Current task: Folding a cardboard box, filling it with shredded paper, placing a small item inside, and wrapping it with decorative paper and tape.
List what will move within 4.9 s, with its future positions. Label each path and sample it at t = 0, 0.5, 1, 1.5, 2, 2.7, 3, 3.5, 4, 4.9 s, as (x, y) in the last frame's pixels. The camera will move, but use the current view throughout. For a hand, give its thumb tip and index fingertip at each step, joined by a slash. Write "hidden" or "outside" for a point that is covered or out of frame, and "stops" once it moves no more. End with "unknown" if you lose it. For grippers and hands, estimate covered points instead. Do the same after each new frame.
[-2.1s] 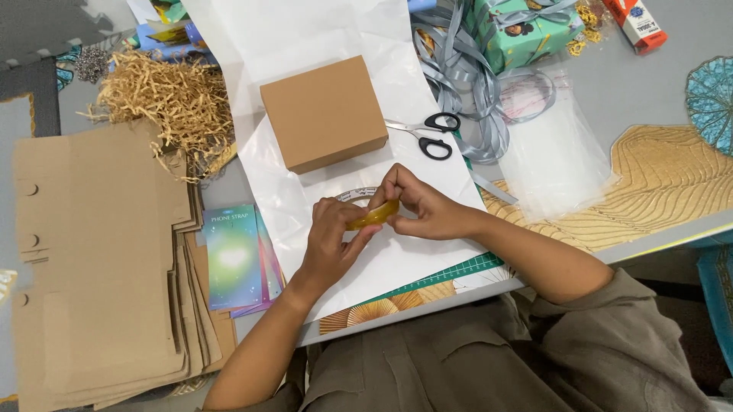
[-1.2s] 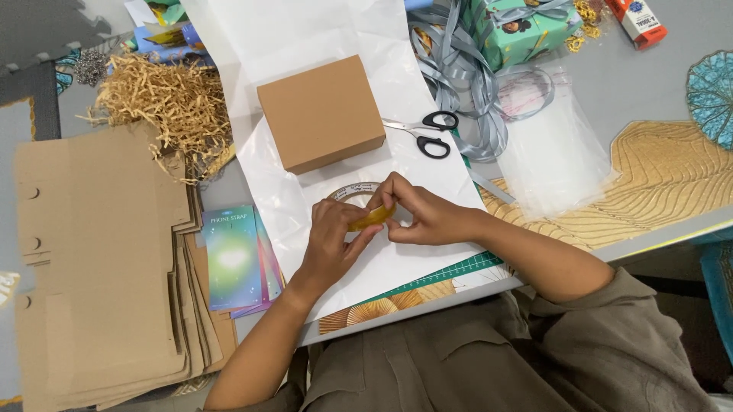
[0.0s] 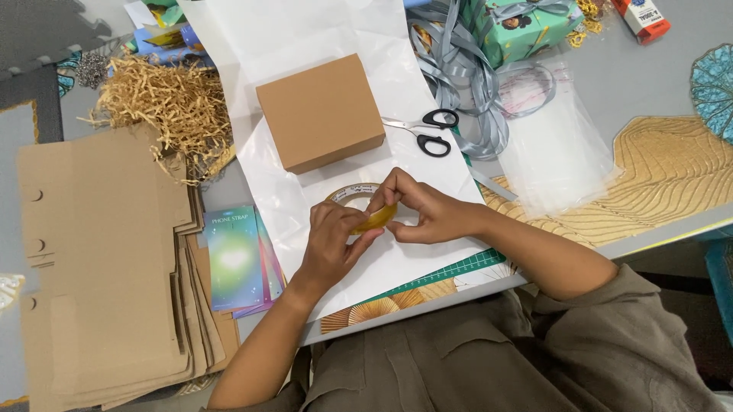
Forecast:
roll of clear yellowish tape: (362, 206) (361, 206) (359, 206) (354, 202) (337, 191) (341, 191) (343, 193) (348, 193) (341, 190) (348, 194)
left hand: (378, 230)/(367, 221) (378, 231)/(367, 222) (378, 230)/(367, 221) (377, 228)/(364, 219) (364, 215)/(343, 210) (364, 218)/(357, 211) (372, 225)/(365, 217) (362, 220)/(359, 213) stops
right hand: (389, 225)/(388, 204) (385, 225)/(387, 202) (389, 220)/(387, 204) (388, 218)/(383, 209) (373, 201)/(370, 197) (377, 194)/(379, 193) (377, 197)/(383, 197) (382, 190)/(381, 190) (376, 194)/(375, 191) (384, 189)/(383, 188)

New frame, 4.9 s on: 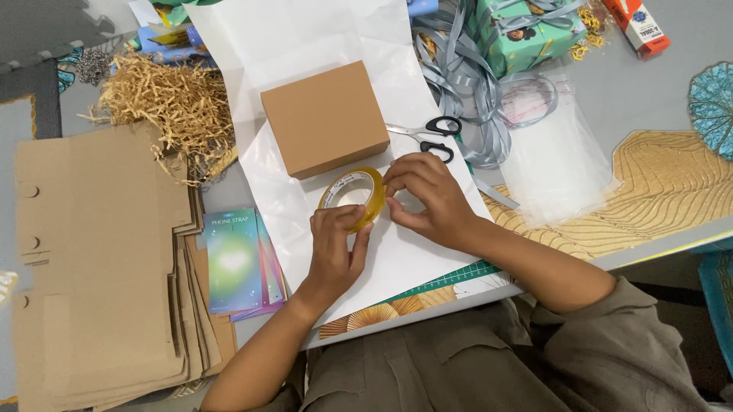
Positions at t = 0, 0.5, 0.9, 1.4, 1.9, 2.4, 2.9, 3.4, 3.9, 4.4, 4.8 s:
roll of clear yellowish tape: (352, 199) (347, 198) (353, 201) (349, 200) (354, 202) (351, 201) (367, 205) (379, 220) (376, 222) (369, 247) (367, 246)
left hand: (368, 225)/(364, 218) (366, 224)/(360, 217) (371, 227)/(367, 219) (365, 223)/(360, 214) (364, 222)/(359, 213) (362, 222)/(357, 213) (374, 230)/(367, 218) (382, 240)/(371, 226) (385, 232)/(377, 203) (381, 244)/(375, 212) (387, 248)/(380, 208)
right hand: (388, 195)/(387, 194) (383, 201)/(383, 199) (387, 197)/(389, 197) (380, 200)/(380, 196) (385, 195)/(385, 195) (378, 200)/(378, 195) (395, 178)/(393, 181) (397, 186)/(399, 187) (390, 205)/(392, 204) (381, 200)/(381, 199) (382, 198)/(373, 176)

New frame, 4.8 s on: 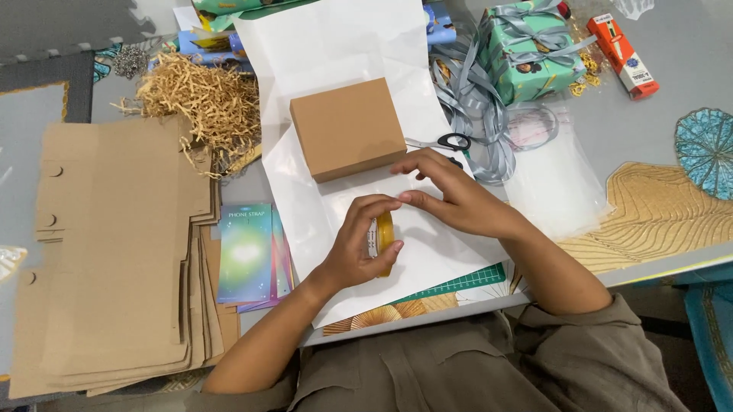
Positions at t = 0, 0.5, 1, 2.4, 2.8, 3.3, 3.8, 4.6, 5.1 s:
roll of clear yellowish tape: (381, 240) (376, 233) (371, 233) (375, 236) (374, 233) (375, 234) (495, 119) (559, 137) (559, 137)
black-handled scissors: (439, 145) (434, 149) (451, 144) (425, 211) (503, 158) (518, 166) stops
left hand: (400, 244)/(397, 206) (388, 232)/(380, 195) (385, 229)/(373, 192) (387, 236)/(377, 197) (385, 227)/(371, 192) (391, 233)/(365, 200) (341, 236)/(364, 208) (317, 186)/(364, 207) (321, 184)/(372, 206)
right hand: (402, 195)/(394, 175) (444, 163)/(441, 143) (464, 154)/(456, 127) (433, 224)/(420, 205) (511, 166)/(502, 152) (387, 224)/(372, 184) (520, 109)/(530, 105) (381, 209)/(377, 201) (389, 210)/(389, 204)

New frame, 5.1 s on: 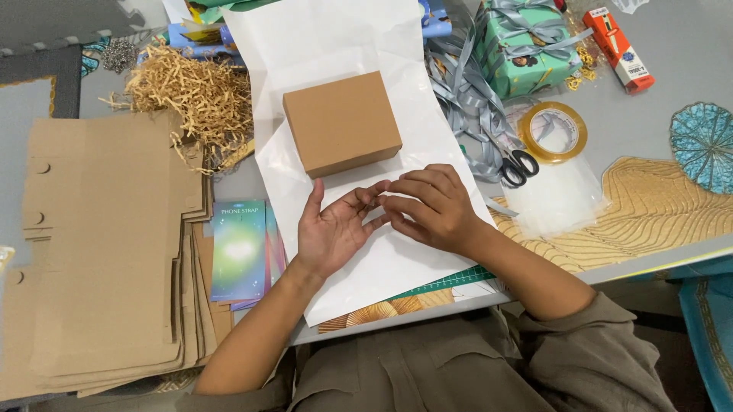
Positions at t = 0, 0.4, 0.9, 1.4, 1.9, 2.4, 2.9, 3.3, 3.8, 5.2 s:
brown cardboard box: (342, 124) (342, 124) (342, 124) (342, 124) (342, 124) (365, 153) (364, 190) (369, 183) (358, 179) (360, 172)
yellow patterned wrapping paper with white back: (359, 159) (359, 159) (359, 159) (359, 159) (359, 159) (365, 158) (365, 174) (369, 182) (365, 179) (370, 176)
left hand: (313, 180)/(365, 202) (313, 180)/(354, 188) (327, 186)/(325, 163) (302, 178)/(291, 152) (350, 184)/(340, 136) (363, 204)/(337, 128) (365, 243)/(347, 163) (215, 195)/(334, 187) (304, 220)/(302, 219) (355, 195)/(332, 158)
right hand: (383, 205)/(382, 200) (381, 217)/(382, 210) (327, 259)/(341, 252) (366, 213)/(384, 189) (419, 286)/(410, 260) (413, 280)/(406, 274) (414, 284)/(420, 281) (407, 195)/(403, 190) (392, 180)/(392, 178) (395, 177)/(394, 171)

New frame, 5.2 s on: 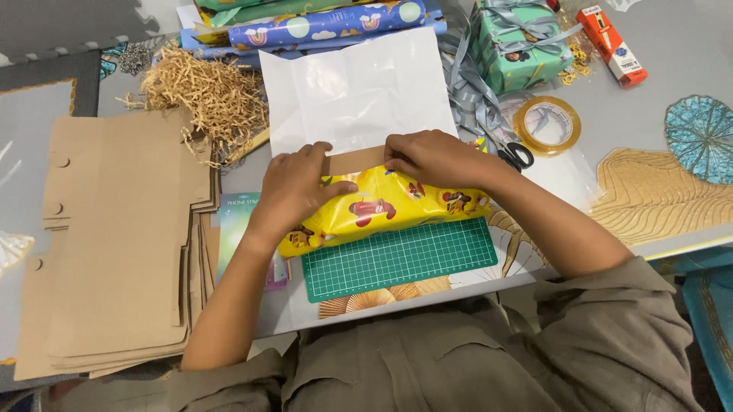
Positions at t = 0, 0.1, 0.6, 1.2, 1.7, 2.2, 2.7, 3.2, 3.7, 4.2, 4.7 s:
left hand: (351, 185)/(330, 151) (351, 186)/(331, 159) (346, 171)/(335, 158) (321, 138)/(331, 147) (280, 124)/(310, 148) (406, 223)/(396, 197) (390, 210)/(383, 192) (391, 212)/(384, 187) (399, 216)/(389, 186) (408, 225)/(385, 191) (407, 224)/(386, 191)
right hand: (389, 167)/(389, 162) (386, 167)/(388, 153) (370, 184)/(377, 149) (377, 181)/(385, 148) (372, 185)/(378, 154) (376, 183)/(382, 160) (375, 219)/(365, 197) (367, 270)/(371, 264) (384, 166)/(389, 167) (372, 167)/(381, 166) (371, 169)/(386, 170)

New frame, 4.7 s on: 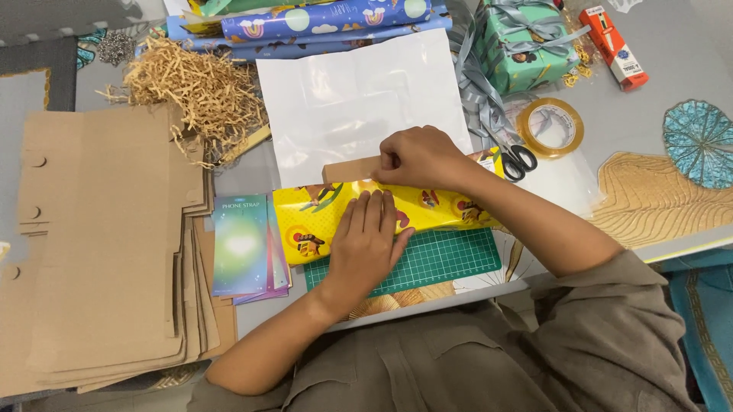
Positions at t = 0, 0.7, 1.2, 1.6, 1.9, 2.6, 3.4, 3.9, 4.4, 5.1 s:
brown cardboard box: (357, 169) (357, 169) (379, 165) (380, 168) (385, 160) hidden hidden hidden hidden hidden
yellow patterned wrapping paper with white back: (371, 162) (372, 165) (378, 159) (379, 157) (392, 151) (387, 200) (360, 210) (372, 200) (366, 178) (360, 161)
left hand: (414, 232)/(392, 198) (410, 226)/(390, 195) (381, 212)/(371, 180) (425, 252)/(413, 200) (386, 230)/(403, 205) (390, 248)/(388, 196) (321, 150)/(324, 162) (309, 264)/(259, 230) (279, 197)/(283, 181) (278, 197)/(279, 181)
right hand: (377, 174)/(392, 176) (398, 158)/(402, 144) (436, 153)/(439, 148) (446, 80)/(460, 52) (472, 131)/(468, 109) (417, 256)/(408, 251) (370, 282)/(336, 248) (359, 275)/(343, 223) (457, 188)/(459, 159) (453, 131)/(443, 120)

